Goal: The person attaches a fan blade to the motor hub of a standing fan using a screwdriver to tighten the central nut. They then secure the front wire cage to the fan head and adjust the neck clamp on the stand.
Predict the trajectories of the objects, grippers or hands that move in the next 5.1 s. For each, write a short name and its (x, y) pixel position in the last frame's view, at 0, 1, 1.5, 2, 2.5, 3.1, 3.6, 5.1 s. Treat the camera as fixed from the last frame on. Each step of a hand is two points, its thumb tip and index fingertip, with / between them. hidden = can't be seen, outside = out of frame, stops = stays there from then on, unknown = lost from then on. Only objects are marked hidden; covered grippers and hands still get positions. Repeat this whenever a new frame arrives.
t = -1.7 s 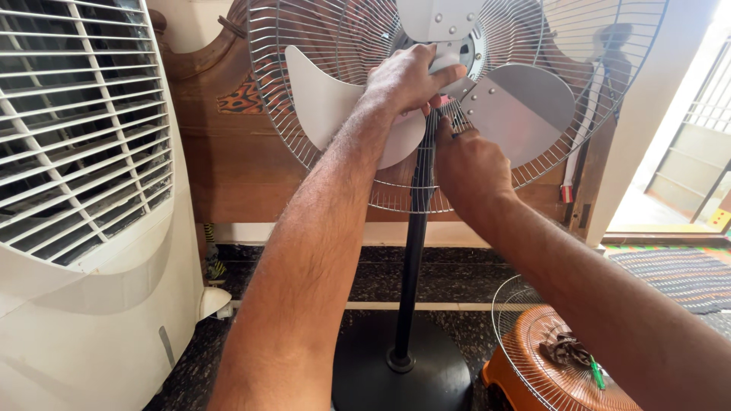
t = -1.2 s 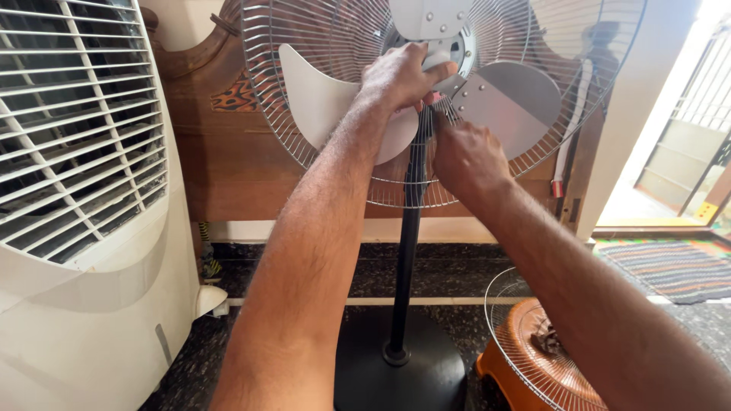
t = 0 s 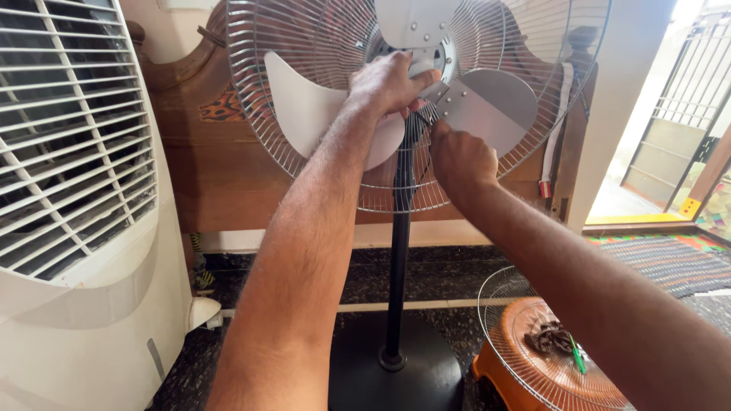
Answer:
blue-handled screwdriver: (432, 121) (426, 146) (424, 154) (430, 144) (429, 139) (422, 141) (422, 144) (429, 146)
left hand: (441, 77)/(414, 68) (431, 171)/(452, 170) (415, 151)/(425, 158) (423, 149)/(433, 155) (420, 145)/(430, 152) (424, 144)/(428, 157) (414, 146)/(425, 154) (421, 152)/(434, 153)
right hand: (444, 145)/(450, 143) (422, 108)/(432, 120) (432, 124)/(437, 120) (436, 183)/(442, 164) (451, 180)/(433, 156) (448, 191)/(430, 175) (440, 195)/(422, 183) (461, 186)/(439, 168)

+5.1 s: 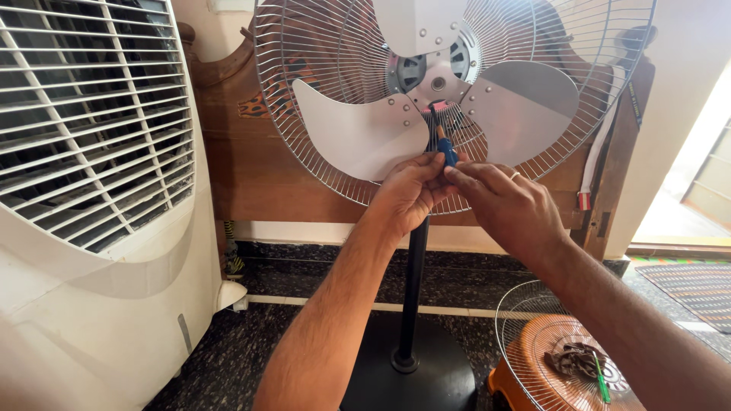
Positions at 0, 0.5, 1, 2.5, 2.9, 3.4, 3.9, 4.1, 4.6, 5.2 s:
left hand: (438, 153)/(452, 155) (439, 145)/(451, 153) (446, 150)/(454, 158) (442, 143)/(451, 146) (443, 146)/(451, 145) (444, 146)/(455, 149) (446, 144)/(458, 150) (444, 141)/(457, 148) (447, 144)/(459, 148) (450, 137)/(462, 147)
right hand: (473, 189)/(451, 170) (442, 186)/(463, 168) (448, 196)/(466, 180) (470, 179)/(454, 148) (475, 179)/(454, 150) (478, 178)/(459, 145) (469, 178)/(467, 145) (449, 170)/(479, 160) (468, 184)/(473, 142) (451, 170)/(484, 171)

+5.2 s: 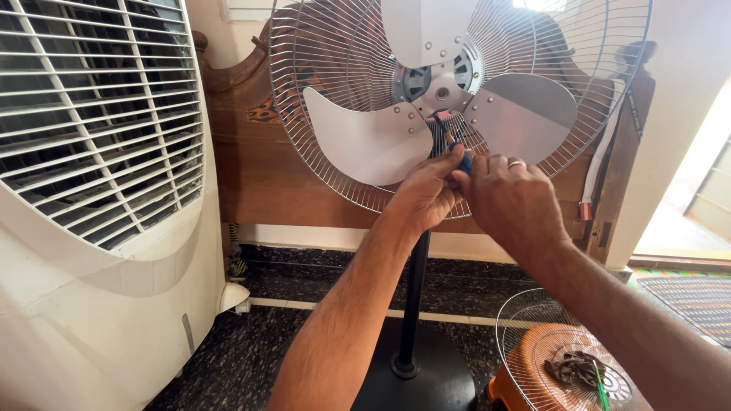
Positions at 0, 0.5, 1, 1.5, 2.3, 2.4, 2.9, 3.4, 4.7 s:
blue-handled screwdriver: (459, 153) (458, 144) (467, 146) (467, 155) (462, 157) (462, 157) (460, 157) (457, 156) (460, 138)
silver three-wing fan blade: (442, 92) (442, 92) (442, 92) (446, 93) (452, 87) (454, 86) (454, 88) (455, 85) (448, 91)
left hand: (456, 145)/(468, 154) (458, 153)/(472, 153) (448, 100)/(418, 89) (462, 91)/(443, 85) (472, 89)/(444, 67) (471, 90)/(445, 72) (471, 93)/(446, 80) (473, 92)/(447, 74) (469, 94)/(442, 81)
right hand: (458, 177)/(489, 178) (482, 180)/(480, 145) (479, 173)/(467, 135) (478, 184)/(464, 140) (470, 185)/(464, 142) (469, 185)/(463, 142) (467, 185)/(459, 138) (464, 187)/(456, 138) (465, 150)/(464, 136)

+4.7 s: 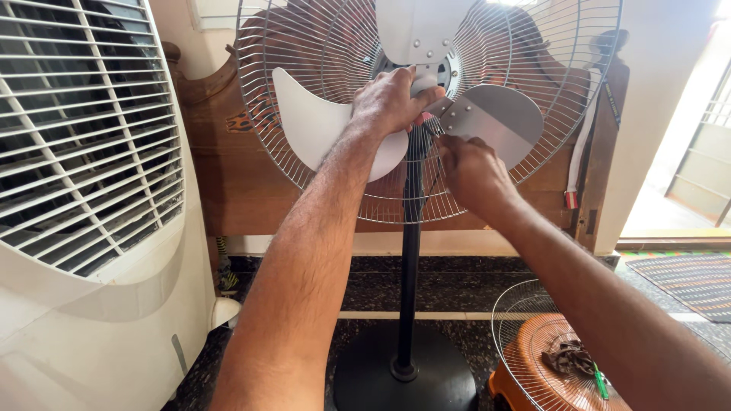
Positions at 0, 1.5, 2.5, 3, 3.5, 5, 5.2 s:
right hand: (444, 150)/(443, 136) (444, 165)/(436, 132) (448, 161)/(438, 134) (441, 167)/(429, 134) stops

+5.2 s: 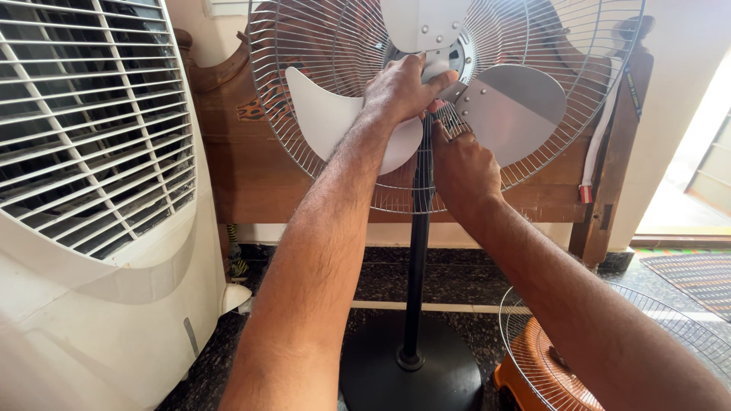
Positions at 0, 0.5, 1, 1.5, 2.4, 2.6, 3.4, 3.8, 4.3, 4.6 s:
right hand: (448, 152)/(439, 120) (446, 153)/(439, 131) (459, 148)/(446, 122) (453, 146)/(443, 125) (449, 145)/(438, 120) (448, 145)/(438, 119) (450, 138)/(445, 121) (455, 131)/(444, 115) (449, 151)/(439, 128) (448, 154)/(439, 122)

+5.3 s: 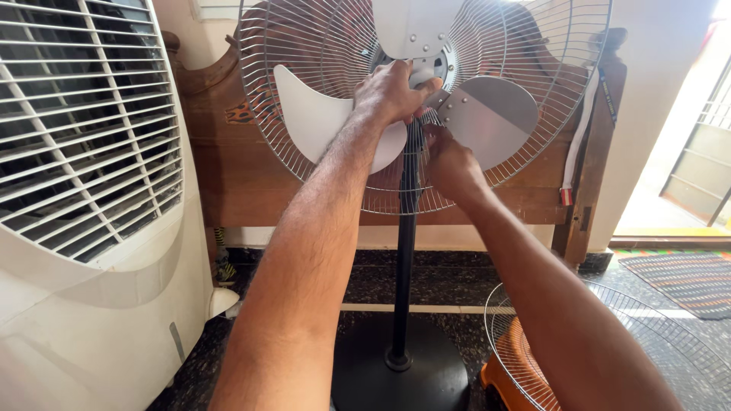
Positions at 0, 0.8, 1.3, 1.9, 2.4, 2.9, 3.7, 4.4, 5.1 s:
blue-handled screwdriver: (426, 131) (445, 181) (470, 185) (493, 163) (486, 171) (482, 186) (489, 204) (450, 202) (416, 243)
left hand: (442, 83)/(420, 72) (438, 75)/(411, 74) (446, 83)/(416, 60) (425, 81)/(442, 53) (438, 183)/(450, 149) (475, 220)/(470, 187) (466, 236)/(463, 225) (428, 202)/(406, 200) (414, 197)/(407, 202)
right hand: (434, 142)/(428, 125) (458, 197)/(448, 173) (478, 202)/(471, 182) (501, 182)/(494, 161) (492, 185)/(484, 166) (489, 197)/(488, 186) (491, 214)/(490, 208) (455, 206)/(451, 196) (399, 258)/(407, 236)

